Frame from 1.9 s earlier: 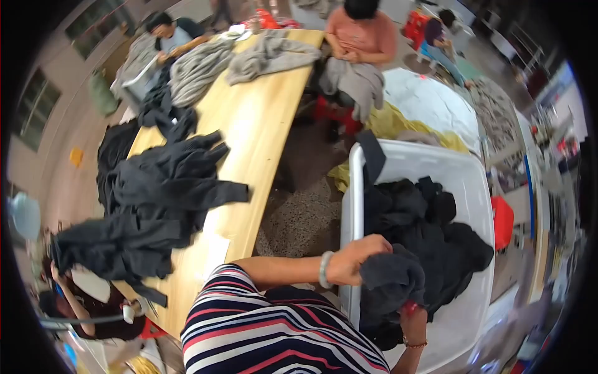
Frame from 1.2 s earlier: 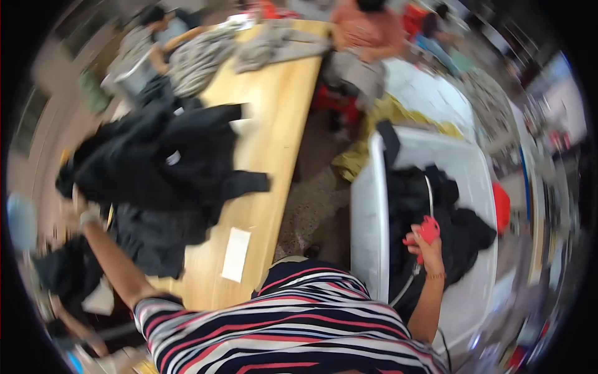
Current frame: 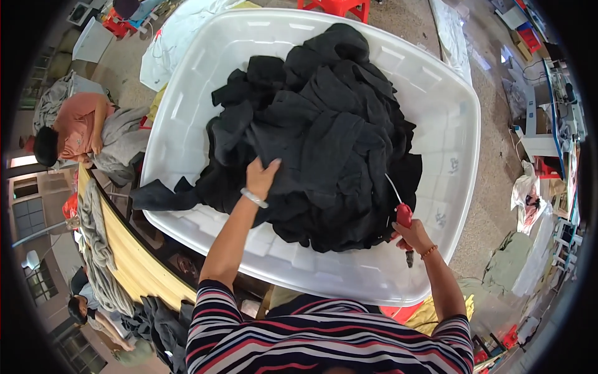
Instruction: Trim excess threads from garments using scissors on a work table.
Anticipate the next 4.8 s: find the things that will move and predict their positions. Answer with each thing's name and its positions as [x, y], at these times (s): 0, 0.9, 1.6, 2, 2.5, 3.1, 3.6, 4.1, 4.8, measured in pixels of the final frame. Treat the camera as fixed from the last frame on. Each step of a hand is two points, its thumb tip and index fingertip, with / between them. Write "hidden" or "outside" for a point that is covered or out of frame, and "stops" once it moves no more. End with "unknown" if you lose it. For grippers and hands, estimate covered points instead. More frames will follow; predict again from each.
red air blow gun with metal nozzle: [404, 215] [398, 201] [371, 149] [385, 129] [536, 205] [457, 212] [371, 156] [392, 194] [370, 170]
black knit cardigan: [313, 140] [307, 146] [309, 145] [315, 145] [358, 148] [347, 179] [335, 153] [323, 162] [334, 156]
left hand: [277, 159]/[273, 152] [303, 161]/[280, 153] [291, 182]/[294, 170] [276, 175]/[278, 162] [300, 103]/[301, 99] [291, 249]/[285, 246] [342, 171]/[343, 146] [349, 184]/[356, 160] [348, 165]/[350, 154]
right hand: [394, 223]/[398, 235] [393, 208]/[404, 217] [354, 158]/[366, 173] [374, 145]/[376, 151] [523, 207]/[521, 203] [441, 221]/[444, 225] [369, 173]/[377, 178] [391, 206]/[403, 207] [370, 180]/[380, 185]

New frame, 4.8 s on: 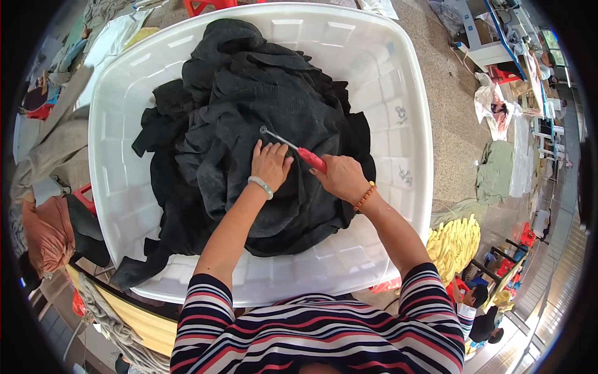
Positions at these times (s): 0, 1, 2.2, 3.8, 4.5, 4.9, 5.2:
red air blow gun with metal nozzle: [310, 158] [264, 131] [338, 173] [241, 180] [357, 192] [355, 195] [346, 173]
black knit cardigan: [271, 154] [265, 148] [257, 159] [228, 368] [189, 367] stops
black knit cardigan: hidden hidden hidden [248, 150] [248, 150] [271, 154] [237, 134]
left hand: [288, 158]/[286, 146] [214, 108]/[201, 104] [278, 205]/[267, 181] outside [250, 214]/[230, 195] [243, 167]/[239, 161] [168, 108]/[149, 101]
right hand: [314, 170]/[327, 169] [271, 143]/[284, 139] [339, 186]/[353, 188] [242, 193]/[258, 186] [353, 204]/[359, 215] [352, 207]/[357, 216] [342, 187]/[347, 196]

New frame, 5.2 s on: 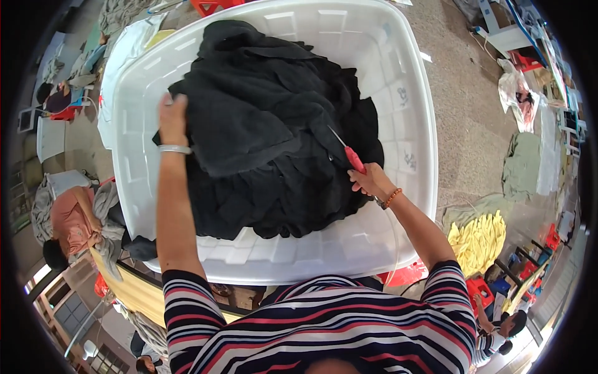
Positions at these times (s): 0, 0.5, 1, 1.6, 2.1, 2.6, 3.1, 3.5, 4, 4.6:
red air blow gun with metal nozzle: [354, 159] [347, 151] [283, 105] [347, 73] [339, 164] [287, 204] [276, 205] [273, 229] [376, 169] [352, 196]
black knit cardigan: [252, 122] [274, 110] [240, 145] [294, 147] [283, 140] [286, 147] [288, 151] [288, 153] [293, 145] [269, 191]
left hand: [185, 99]/[169, 95] [238, 132]/[230, 124] [178, 151]/[175, 153] [236, 171]/[235, 170] [299, 147]/[291, 124] [257, 195]/[247, 181] [238, 192]/[239, 193] [229, 191]/[242, 195] [324, 186]/[337, 147] [169, 243]/[179, 219]
right hand: [349, 173]/[355, 182] [342, 168]/[354, 166] [287, 133]/[294, 124] [344, 82]/[365, 89] [337, 174]/[348, 162] [295, 215]/[301, 200] [286, 214]/[291, 200] [286, 240]/[291, 227] [370, 179]/[380, 173] [358, 209]/[365, 201]

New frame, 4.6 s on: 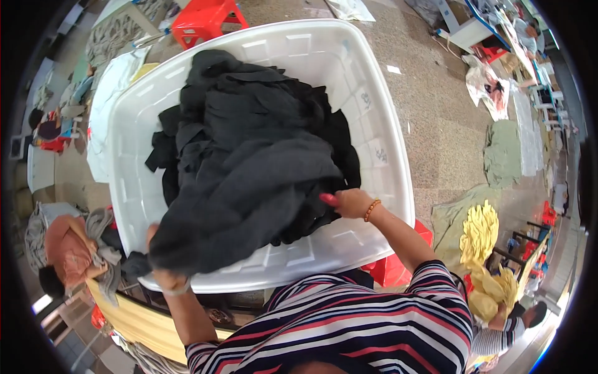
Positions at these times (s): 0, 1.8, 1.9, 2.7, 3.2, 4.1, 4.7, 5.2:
red air blow gun with metal nozzle: [328, 199] [200, 312] [199, 309] [265, 225] [184, 301] [154, 332] [131, 297] [129, 318]
black knit cardigan: [248, 196] outside stops
gray knit cardigans: [161, 371] [161, 371] [161, 371] [161, 371] [161, 371] [161, 371] [159, 367] [164, 350]
left hand: [161, 248]/[169, 226] outside [205, 371]/[204, 370] [204, 259]/[196, 251] [197, 321]/[191, 318] [204, 369]/[198, 373] [190, 359]/[186, 364] [185, 331]/[185, 334]
right hand: [335, 210]/[341, 202] [208, 318]/[204, 310] [207, 315]/[203, 307] [268, 238]/[266, 230] [193, 311]/[189, 302] [158, 335]/[158, 331] [134, 300]/[135, 298] [132, 321]/[132, 319]

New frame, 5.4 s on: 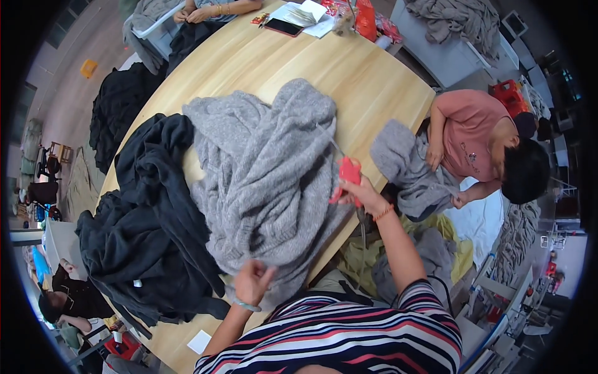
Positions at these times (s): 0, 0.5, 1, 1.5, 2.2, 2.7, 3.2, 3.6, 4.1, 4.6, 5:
red air blow gun with metal nozzle: [349, 172] [342, 126] [276, 124] [309, 164] [346, 258] [340, 296] [333, 293] [362, 242] [361, 237] [352, 242] [360, 241]
gray knit cardigans: [266, 182] [268, 192] [260, 203] [260, 204] [270, 199] [272, 198] [269, 206] [270, 223] [271, 214] [261, 194] [248, 186]
left hand: [271, 275]/[257, 260] [267, 289]/[270, 273] [249, 292]/[243, 282] [233, 262]/[225, 253] [294, 227]/[282, 205] [298, 267]/[290, 247] [272, 257]/[269, 247] [239, 270]/[236, 259] [212, 248]/[211, 237] [261, 244]/[276, 231] [207, 168]/[207, 163]
right hand: [343, 179]/[339, 173] [333, 134]/[334, 136] [275, 136]/[282, 125] [307, 179]/[302, 158] [348, 269]/[343, 247] [348, 304]/[343, 284] [339, 299]/[336, 282] [355, 255]/[362, 241] [357, 250]/[360, 237] [349, 252]/[352, 240] [357, 250]/[361, 240]

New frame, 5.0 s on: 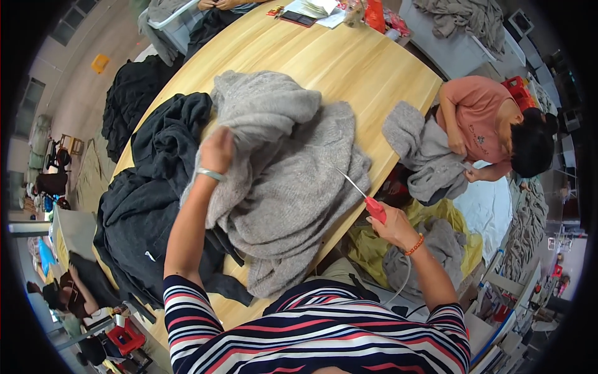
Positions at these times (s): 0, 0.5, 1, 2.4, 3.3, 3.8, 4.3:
red air blow gun with metal nozzle: [375, 209] [349, 194] [302, 152] [369, 172] [329, 218] [311, 260] [335, 244]
gray knit cardigans: [266, 154] [236, 164] [189, 190] [280, 172] [281, 171] [276, 172] [271, 179]
left hand: [228, 134]/[228, 130] [187, 176]/[200, 167] [59, 252]/[68, 235] [298, 190]/[300, 166] [263, 175]/[263, 162] [253, 226]/[252, 217] [268, 233]/[263, 220]
right hand: [371, 218]/[376, 209] [345, 207]/[340, 195] [308, 159]/[309, 124] [374, 181]/[372, 162] [337, 227]/[330, 209] [324, 264]/[316, 250] [338, 253]/[331, 235]

